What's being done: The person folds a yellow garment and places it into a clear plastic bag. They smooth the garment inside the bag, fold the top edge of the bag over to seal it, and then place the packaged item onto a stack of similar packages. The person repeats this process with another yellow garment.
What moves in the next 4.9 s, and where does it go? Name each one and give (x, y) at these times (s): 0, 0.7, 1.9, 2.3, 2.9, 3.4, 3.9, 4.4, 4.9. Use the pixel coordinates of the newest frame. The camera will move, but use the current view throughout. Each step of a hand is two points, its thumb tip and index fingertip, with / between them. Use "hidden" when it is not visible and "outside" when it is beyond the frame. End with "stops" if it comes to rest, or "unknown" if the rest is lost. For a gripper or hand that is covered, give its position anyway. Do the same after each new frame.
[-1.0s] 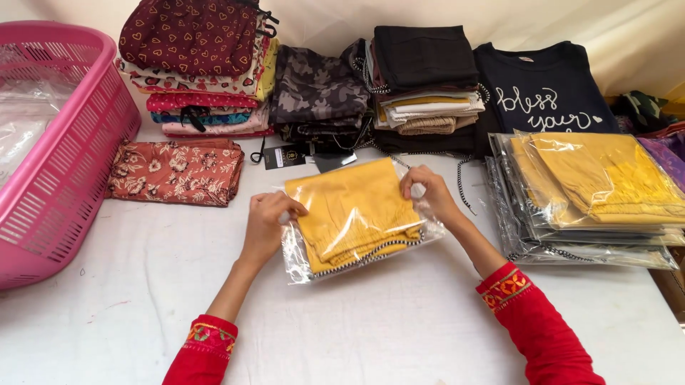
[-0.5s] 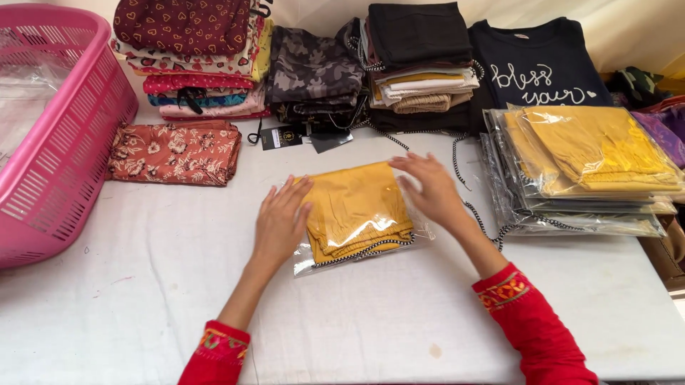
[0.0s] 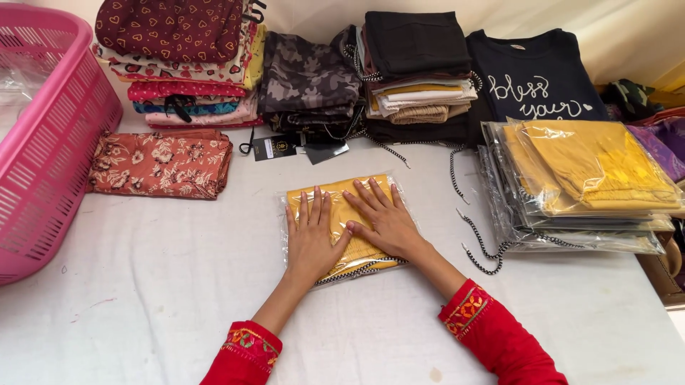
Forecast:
yellow garment in clear plastic bag: (347, 227) (347, 226) (342, 224) (346, 225) (351, 218) (353, 219) (347, 214) (439, 169) (599, 153)
left hand: (350, 229)/(326, 193) (351, 228)/(326, 194) (326, 225)/(294, 196) (310, 215)/(284, 194) (298, 220)/(272, 201) (308, 223)/(276, 197) (301, 223)/(260, 193) (383, 178)/(341, 133) (544, 144)/(505, 106)
right hand: (348, 226)/(345, 191) (348, 226)/(345, 192) (362, 219)/(364, 187) (375, 213)/(373, 186) (404, 205)/(413, 189) (404, 200)/(412, 193) (406, 207)/(415, 180) (528, 155)/(541, 134) (680, 155)/outside

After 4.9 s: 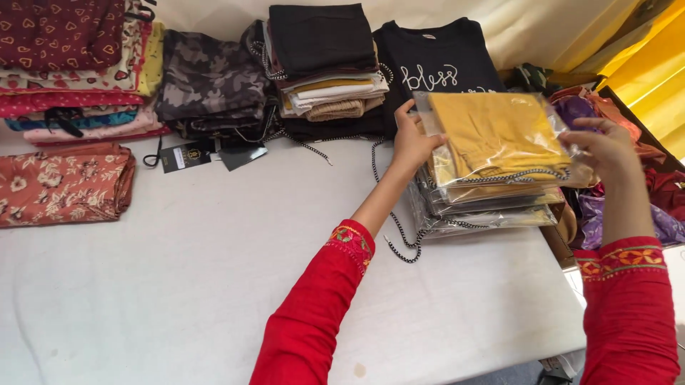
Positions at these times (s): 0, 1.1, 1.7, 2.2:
yellow garment in clear plastic bag: (500, 139) (476, 151) stops
left hand: (449, 134)/(413, 98) (494, 175)/(463, 125) stops
right hand: (567, 136)/(575, 122) (491, 150)/(493, 119) stops

